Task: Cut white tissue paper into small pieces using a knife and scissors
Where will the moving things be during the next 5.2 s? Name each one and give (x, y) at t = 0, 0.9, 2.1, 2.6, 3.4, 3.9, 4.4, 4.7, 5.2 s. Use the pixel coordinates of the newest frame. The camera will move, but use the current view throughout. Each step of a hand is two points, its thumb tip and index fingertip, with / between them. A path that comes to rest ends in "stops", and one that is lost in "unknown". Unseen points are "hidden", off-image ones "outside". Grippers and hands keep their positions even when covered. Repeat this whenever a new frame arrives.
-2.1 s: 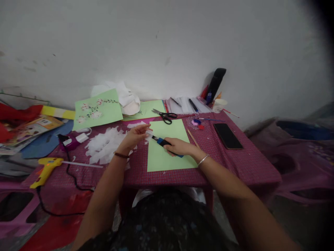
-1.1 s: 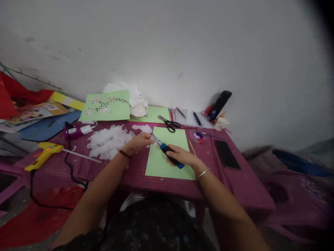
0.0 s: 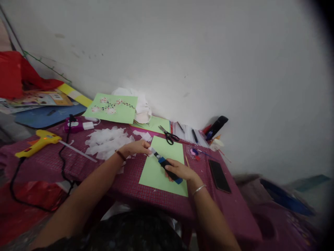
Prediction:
blue and black utility knife: (166, 165) (168, 164) (172, 162) (177, 159) (176, 156) (174, 159) (177, 163) stops
white tissue paper strip: hidden hidden hidden hidden (149, 128) (165, 131) (174, 150) (173, 156) (167, 160)
left hand: (151, 154)/(149, 155) (151, 154)/(152, 155) (150, 155)/(145, 156) (147, 127)/(145, 128) (149, 127)/(147, 127) (163, 137)/(166, 131) (168, 159)/(174, 153) (171, 158)/(170, 163) (172, 157)/(169, 161)
right hand: (163, 167)/(166, 168) (163, 166)/(166, 168) (167, 164)/(170, 166) (172, 160)/(174, 162) (173, 160)/(173, 157) (173, 163)/(172, 160) (182, 145)/(176, 147) (177, 151)/(176, 152) (175, 156)/(170, 154)

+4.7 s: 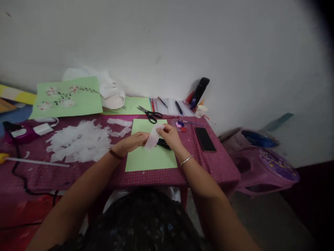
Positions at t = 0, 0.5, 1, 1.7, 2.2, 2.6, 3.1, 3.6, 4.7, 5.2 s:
blue and black utility knife: (163, 143) (163, 143) (163, 143) (163, 143) (163, 143) (158, 141) (158, 136) (149, 143) stops
white tissue paper strip: (153, 137) (149, 142) (150, 146) (148, 143) (148, 137) (140, 135) (131, 132) (127, 126) (128, 129) (128, 131)
left hand: (151, 140)/(152, 144) (153, 138)/(151, 143) (153, 137)/(151, 141) (150, 134)/(150, 139) (149, 136)/(149, 139) (145, 131)/(145, 132) (135, 120)/(132, 128) (130, 120)/(124, 126) (132, 123)/(127, 129) (135, 133)/(132, 134)
right hand: (157, 130)/(157, 131) (156, 135)/(151, 135) (154, 135)/(150, 133) (155, 136)/(148, 133) (154, 137)/(150, 127) (159, 145)/(158, 137) (156, 136)/(156, 134) (148, 144)/(149, 145) stops

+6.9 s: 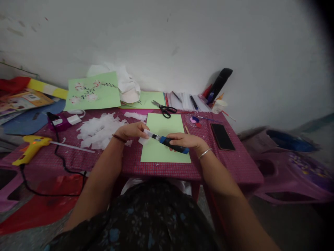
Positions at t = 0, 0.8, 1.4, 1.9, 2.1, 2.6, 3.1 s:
left hand: (148, 139)/(147, 140) (145, 138)/(147, 138) (148, 141)/(148, 142) (151, 141)/(148, 141) (152, 133)/(151, 135) (152, 136)/(150, 139) (152, 136)/(150, 139)

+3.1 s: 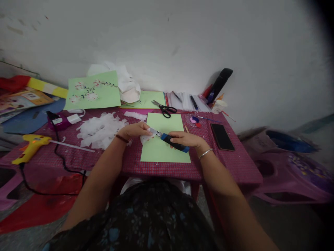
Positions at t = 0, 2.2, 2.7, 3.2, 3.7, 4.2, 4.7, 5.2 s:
blue and black utility knife: (170, 140) (158, 133) (158, 133) (158, 133) (166, 134) (171, 134) (177, 130) (175, 130)
white tissue paper strip: (148, 135) (141, 116) (145, 117) (154, 126) (155, 126) (145, 117) (152, 121) (163, 133)
right hand: (169, 141)/(168, 144) (141, 106)/(140, 106) (145, 113)/(148, 113) (158, 122)/(157, 124) (160, 123)/(155, 123) (173, 137)/(173, 133) (171, 129)/(170, 128) (166, 133)/(168, 129)

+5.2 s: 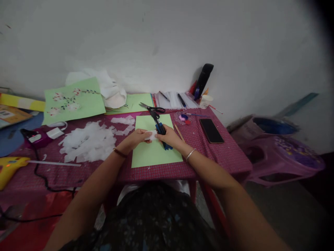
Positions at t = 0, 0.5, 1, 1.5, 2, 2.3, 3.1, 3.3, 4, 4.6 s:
blue and black utility knife: (162, 131) (164, 130) (163, 130) (161, 130) (162, 129) (162, 132) (160, 143) stops
white tissue paper strip: (152, 136) (153, 135) (152, 135) (154, 137) (150, 136) (136, 126) (136, 128) (136, 126) (138, 128) (138, 130)
left hand: (153, 133)/(152, 140) (152, 132)/(153, 138) (154, 137)/(149, 141) (153, 137)/(154, 133) (149, 133)/(148, 138) (139, 122)/(137, 126) (138, 123)/(135, 128) (138, 123)/(135, 129) (140, 126)/(136, 131) (140, 127)/(136, 131)
right hand: (155, 135)/(156, 131) (158, 134)/(158, 129) (156, 134)/(157, 130) (157, 136)/(156, 131) (158, 134)/(160, 126) (162, 136)/(162, 132) (159, 138)/(147, 138) stops

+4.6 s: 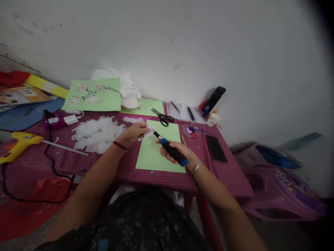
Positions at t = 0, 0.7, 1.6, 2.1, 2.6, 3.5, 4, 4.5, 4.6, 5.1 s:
white tissue paper strip: (149, 132) (150, 135) (145, 137) (148, 136) (149, 134) (137, 117) (136, 117) (152, 129) (156, 132) (157, 139)
left hand: (151, 130)/(147, 133) (152, 137)/(149, 138) (145, 139)/(142, 141) (151, 136)/(147, 139) (148, 121)/(150, 135) (135, 121)/(136, 112) (138, 118)/(137, 119) (152, 132)/(150, 133) (156, 134)/(151, 137) (159, 137)/(155, 142)
right hand: (169, 143)/(158, 142) (168, 145)/(157, 144) (169, 145)/(157, 145) (168, 144)/(166, 134) (149, 131)/(152, 132) (138, 114)/(141, 115) (138, 114)/(138, 114) (152, 125)/(156, 126) (156, 128)/(159, 128) (162, 138)/(161, 139)

